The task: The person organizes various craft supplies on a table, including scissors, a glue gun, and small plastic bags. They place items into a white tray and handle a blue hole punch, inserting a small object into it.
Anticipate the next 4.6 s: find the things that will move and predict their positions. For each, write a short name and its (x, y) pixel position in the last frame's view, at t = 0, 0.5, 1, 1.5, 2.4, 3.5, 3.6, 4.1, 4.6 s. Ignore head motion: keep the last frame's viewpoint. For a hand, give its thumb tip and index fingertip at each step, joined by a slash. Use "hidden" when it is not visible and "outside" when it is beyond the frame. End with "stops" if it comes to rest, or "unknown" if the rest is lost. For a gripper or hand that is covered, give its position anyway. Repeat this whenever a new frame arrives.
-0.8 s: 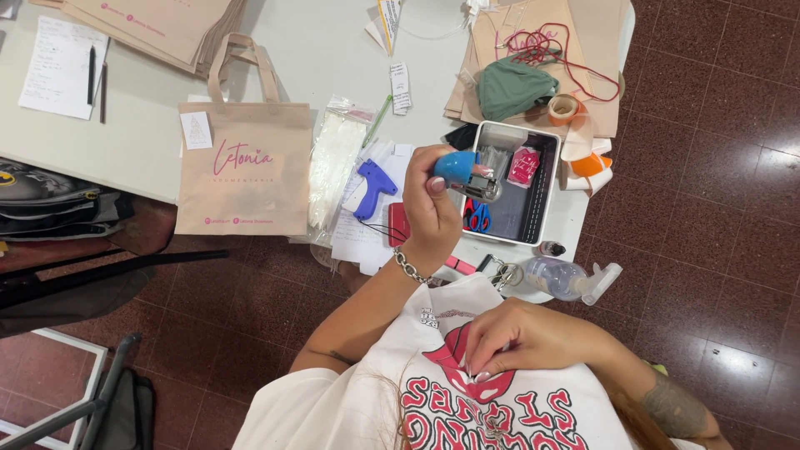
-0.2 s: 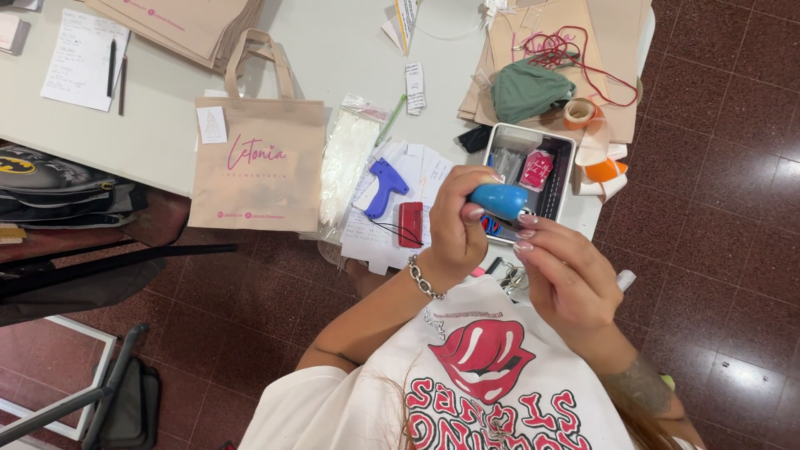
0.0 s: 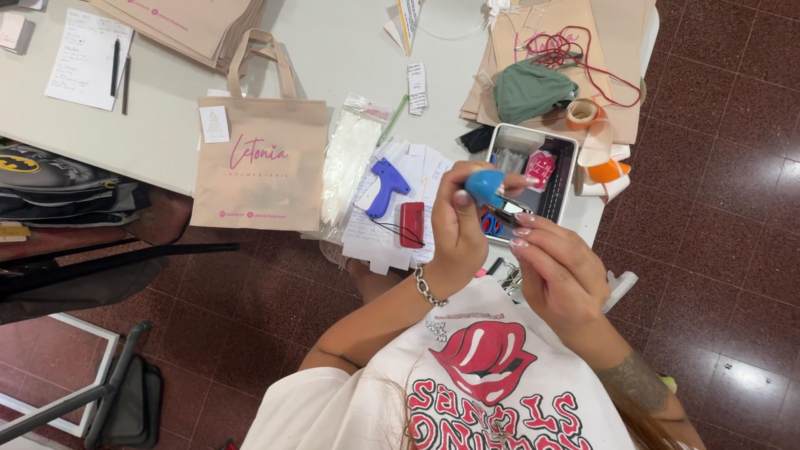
small blue stapler-like hole punch: (494, 196) (484, 190) (502, 219) (511, 230) (511, 230) (505, 218) (506, 219) (505, 224) (502, 232)
left hand: (456, 195)/(489, 176) (446, 192)/(480, 177) (473, 222)/(494, 194) (481, 239)/(500, 204) (480, 239)/(501, 204) (476, 229)/(498, 192) (477, 229)/(498, 191) (479, 232)/(495, 200) (474, 242)/(491, 206)
right hand: (511, 237)/(511, 242) (505, 246)/(506, 249) (528, 232)/(539, 237) (540, 235)/(541, 241) (530, 239)/(537, 238) (523, 227)/(522, 244) (526, 228)/(535, 244) (528, 234)/(550, 233) (524, 235)/(547, 234)

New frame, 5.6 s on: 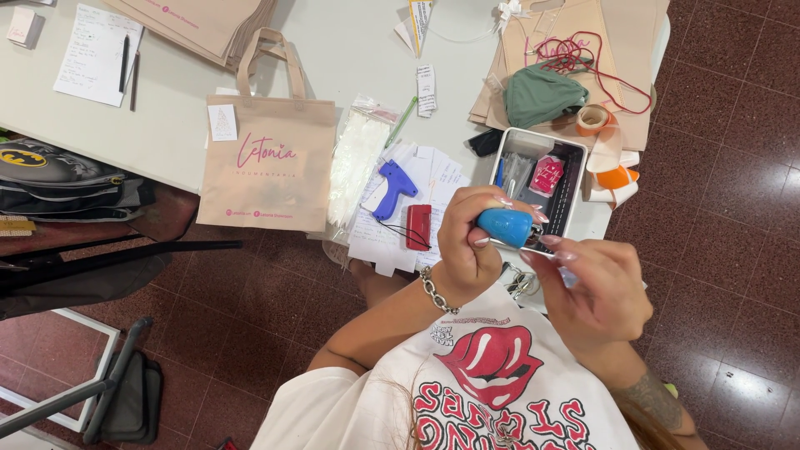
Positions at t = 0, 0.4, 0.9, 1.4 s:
right hand: (530, 245)/(555, 249) (520, 252)/(544, 256) (529, 260)/(567, 251) (512, 261)/(532, 248)

